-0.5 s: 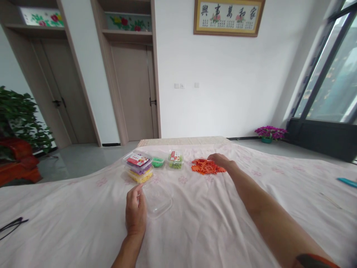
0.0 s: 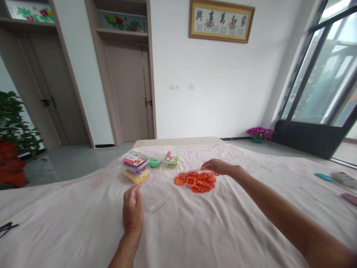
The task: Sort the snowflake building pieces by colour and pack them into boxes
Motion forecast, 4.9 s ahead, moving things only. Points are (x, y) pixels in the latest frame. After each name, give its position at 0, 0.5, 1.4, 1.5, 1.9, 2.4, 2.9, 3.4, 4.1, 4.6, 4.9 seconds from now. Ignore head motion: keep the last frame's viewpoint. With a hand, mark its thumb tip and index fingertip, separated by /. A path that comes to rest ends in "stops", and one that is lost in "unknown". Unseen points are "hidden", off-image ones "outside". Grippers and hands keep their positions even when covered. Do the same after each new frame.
clear plastic box: (155, 200) (154, 199) (158, 197) (160, 198) (159, 205) (160, 203) (164, 204) (164, 204) (168, 205) stops
clear lid with label: (200, 175) (202, 175) (194, 172) (200, 168) (209, 176) (212, 179) stops
pile of orange snowflake pieces: (196, 181) (198, 186) (197, 205) stops
orange square snowflake piece: hidden hidden hidden hidden hidden hidden hidden (200, 186) (187, 180) (162, 199) (160, 199)
left hand: (139, 191)/(141, 185) (137, 191)/(140, 185) (148, 196)/(155, 195) (150, 197)/(157, 195) (165, 208)/(171, 198) (142, 193)/(141, 185) (147, 195)/(149, 189) (147, 195)/(149, 190) (150, 196)/(154, 193) stops
right hand: (208, 168)/(203, 169) (219, 173)/(211, 169) (210, 179)/(198, 172) (217, 178)/(205, 169) (216, 187)/(207, 176) (198, 195)/(193, 188) (199, 179)/(199, 186) (200, 179)/(198, 181) (186, 181)/(184, 177) (173, 194)/(169, 189) (167, 202)/(169, 208)

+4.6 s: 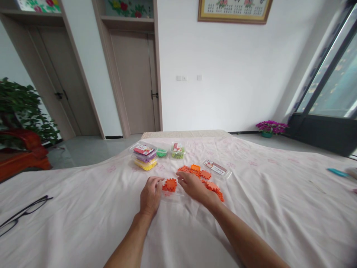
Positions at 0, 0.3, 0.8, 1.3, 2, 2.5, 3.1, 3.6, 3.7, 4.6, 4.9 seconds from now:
orange square snowflake piece: hidden hidden hidden (207, 181) (197, 168) (186, 187) stops
orange open-frame snowflake piece: hidden hidden hidden hidden hidden hidden (197, 187) (192, 176) (188, 178) (182, 186) hidden
left hand: (160, 182)/(164, 180) (160, 182)/(164, 180) (168, 187)/(173, 186) (168, 186)/(168, 192) (168, 187)/(168, 193) (169, 185)/(170, 192) (169, 186)/(170, 191) (174, 188)/(175, 193) (175, 189)/(176, 193) (163, 183)/(162, 173) (163, 183)/(162, 173)
right hand: (180, 180)/(176, 176) (175, 187)/(176, 192) (193, 168)/(190, 171) (207, 186)/(207, 182) (198, 166)/(193, 163) (196, 175)/(192, 174) (201, 184)/(200, 183) (192, 171)/(191, 171) (190, 174)/(190, 174) (176, 186)/(183, 194) (178, 184)/(182, 193)

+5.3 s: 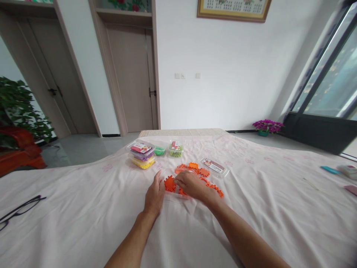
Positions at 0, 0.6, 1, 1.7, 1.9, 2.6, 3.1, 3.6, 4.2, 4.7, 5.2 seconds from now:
clear plastic box: (178, 190) (179, 190) (179, 190) (181, 190) (179, 188) (172, 185) (172, 186) (172, 186) (172, 186) (172, 186) (175, 186)
orange square snowflake piece: (170, 184) (172, 184) (171, 187) (163, 180) stops
orange toothed snowflake piece: hidden hidden hidden hidden hidden hidden hidden (200, 177) (198, 179) (194, 180) (186, 175)
right hand: (177, 181)/(179, 188) (181, 180)/(174, 181) (181, 182)/(174, 183) (194, 171)/(185, 169) (206, 173)/(203, 173) (206, 182)/(207, 178) (213, 174)/(211, 173) (205, 181)/(203, 179) (200, 180)/(204, 179) (195, 182)/(197, 183) (187, 173)/(185, 171)

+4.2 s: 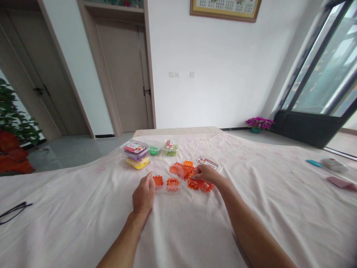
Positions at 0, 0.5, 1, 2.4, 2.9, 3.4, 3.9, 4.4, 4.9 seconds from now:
orange toothed snowflake piece: (192, 176) (189, 178) (181, 173) (170, 179) (170, 179) (170, 179) (170, 179) hidden hidden
light orange gear piece: hidden hidden hidden (188, 164) (188, 164) (188, 162) (168, 172) (160, 178) (158, 179)
right hand: (194, 178)/(198, 176) (190, 180)/(191, 180) (181, 172)/(179, 169) (197, 164)/(192, 164) (195, 168)/(192, 162) (191, 164)/(190, 160) (173, 169)/(168, 166) (166, 177)/(162, 177) (164, 179)/(161, 180)

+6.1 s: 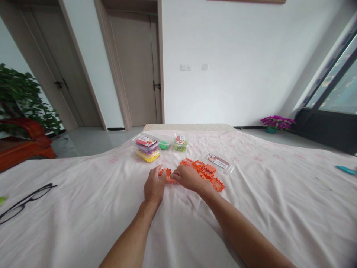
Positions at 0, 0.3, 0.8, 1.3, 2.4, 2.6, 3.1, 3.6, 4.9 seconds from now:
light orange snowflake piece: hidden hidden hidden hidden hidden (199, 172) (191, 157) (179, 168) (177, 165)

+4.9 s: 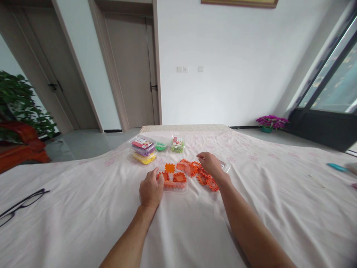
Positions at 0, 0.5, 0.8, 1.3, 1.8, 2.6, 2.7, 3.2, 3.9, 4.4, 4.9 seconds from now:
orange gear piece: hidden (191, 168) (191, 167) (179, 163) (177, 173) (182, 176) stops
orange ring gear piece: hidden hidden hidden hidden hidden (196, 166) (195, 166) (193, 168) (192, 157) (171, 168) (169, 175)
left hand: (159, 175)/(158, 168) (155, 174)/(153, 166) (155, 174)/(153, 166) (160, 175)/(158, 167) (163, 176)/(161, 167) (161, 175)/(164, 172) (161, 175)/(163, 171) (159, 175)/(162, 171) (160, 176)/(162, 169) (161, 176)/(161, 168) (167, 177)/(169, 174)
right hand: (202, 159)/(198, 157) (192, 171)/(194, 166) (196, 165)/(196, 164) (185, 164)/(182, 156) (174, 170)/(172, 168) (195, 168)/(199, 166) (196, 168)/(199, 163) (196, 173)/(197, 170) (197, 156)/(197, 156) (178, 167)/(178, 167) (197, 157)/(194, 155)

